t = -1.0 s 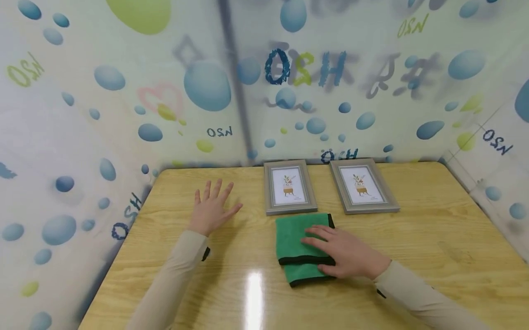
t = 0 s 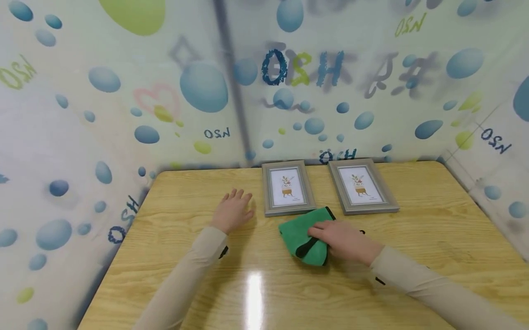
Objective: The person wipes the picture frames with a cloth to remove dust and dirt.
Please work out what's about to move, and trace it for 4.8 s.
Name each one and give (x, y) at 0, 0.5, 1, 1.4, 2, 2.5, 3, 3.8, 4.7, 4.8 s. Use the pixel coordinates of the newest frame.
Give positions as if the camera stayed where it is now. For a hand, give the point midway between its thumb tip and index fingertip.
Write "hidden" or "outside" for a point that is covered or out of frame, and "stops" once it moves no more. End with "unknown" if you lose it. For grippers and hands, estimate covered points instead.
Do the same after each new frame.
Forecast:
green cloth with black trim: (306, 236) (325, 225) (334, 206) (330, 199) (312, 180) (292, 177) (290, 181) (263, 181) (293, 177) (292, 178)
gray picture frame: (287, 187) (287, 187) (286, 190) (285, 199) (288, 212) stops
left hand: (248, 203) (259, 199) (259, 202) (258, 213) (259, 227) (260, 228) (261, 226) (262, 220) (261, 224) (261, 224)
right hand: (314, 237) (332, 217) (343, 199) (339, 193) (322, 177) (296, 174) (288, 184) (258, 184) (291, 179) (289, 181)

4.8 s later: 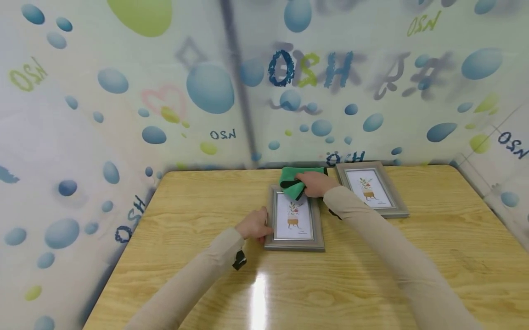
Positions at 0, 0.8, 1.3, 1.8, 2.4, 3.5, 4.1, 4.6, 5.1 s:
green cloth with black trim: (298, 181) (274, 183) (297, 183) (297, 183) (273, 184) (301, 186) (275, 188) (301, 188) (277, 188)
left hand: (266, 227) (267, 226) (267, 227) (271, 239) (268, 243) stops
right hand: (295, 183) (275, 187) (297, 185) (297, 185) (271, 186) (299, 196) (274, 197) (305, 194) (278, 195)

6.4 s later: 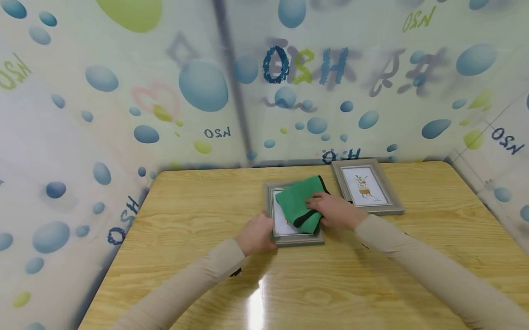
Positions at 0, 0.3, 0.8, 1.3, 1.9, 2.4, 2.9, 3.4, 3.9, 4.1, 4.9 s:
green cloth with black trim: (303, 203) (304, 219) (302, 209) (299, 191) (305, 219) (314, 217) (326, 230) (323, 214) (319, 193) (322, 200) (324, 214)
right hand: (309, 211) (316, 226) (313, 215) (305, 198) (315, 228) (315, 229) (318, 220) (315, 209) (310, 188) (312, 195) (313, 202)

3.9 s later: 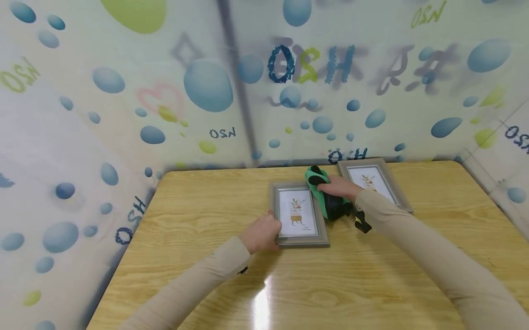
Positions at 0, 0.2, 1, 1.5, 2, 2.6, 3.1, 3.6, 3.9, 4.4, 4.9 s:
green cloth with black trim: (325, 193) (328, 201) (330, 215) (328, 194) (331, 220) (316, 189) (299, 187) (281, 191) (290, 192) (304, 195) (288, 200)
right hand: (315, 188) (317, 195) (319, 202) (316, 183) (318, 209) (311, 192) (287, 195) (278, 202) (291, 203) (296, 208) (285, 212)

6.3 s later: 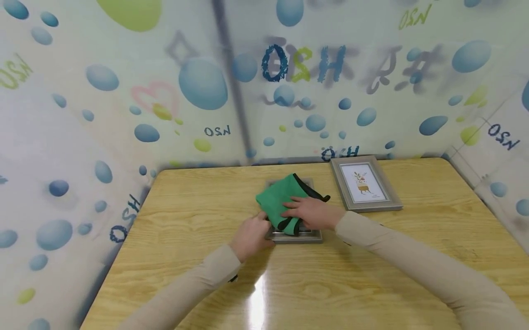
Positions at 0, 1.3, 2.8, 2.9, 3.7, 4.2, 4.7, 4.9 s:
green cloth with black trim: (287, 204) (290, 210) (314, 209) (314, 208) (313, 210) (291, 226) (293, 227) (309, 225)
left hand: (266, 239) (270, 233) (265, 186) (265, 184) (267, 188) stops
right hand: (288, 217) (282, 227) (309, 227) (308, 227) (305, 226) (281, 244) (285, 242) (300, 238)

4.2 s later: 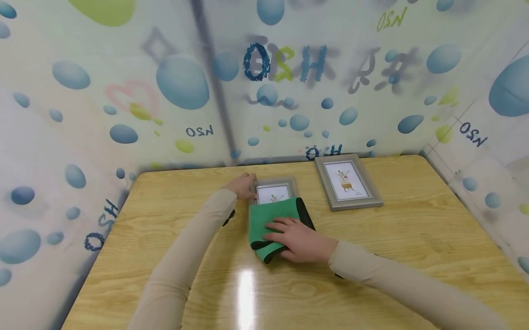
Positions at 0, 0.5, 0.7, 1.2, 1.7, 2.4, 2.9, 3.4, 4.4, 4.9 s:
green cloth with black trim: (277, 226) (279, 228) (295, 225) (276, 234) (282, 233) (262, 233) (297, 229) (299, 227) (258, 211) (257, 185)
left hand: (253, 188) (254, 189) (254, 188) (254, 188) (254, 189) (255, 188) (255, 188) (253, 186) (260, 243) (261, 242)
right hand: (267, 245) (271, 243) (286, 238) (270, 251) (279, 251) (260, 251) (298, 245) (305, 235) (257, 219) (252, 194)

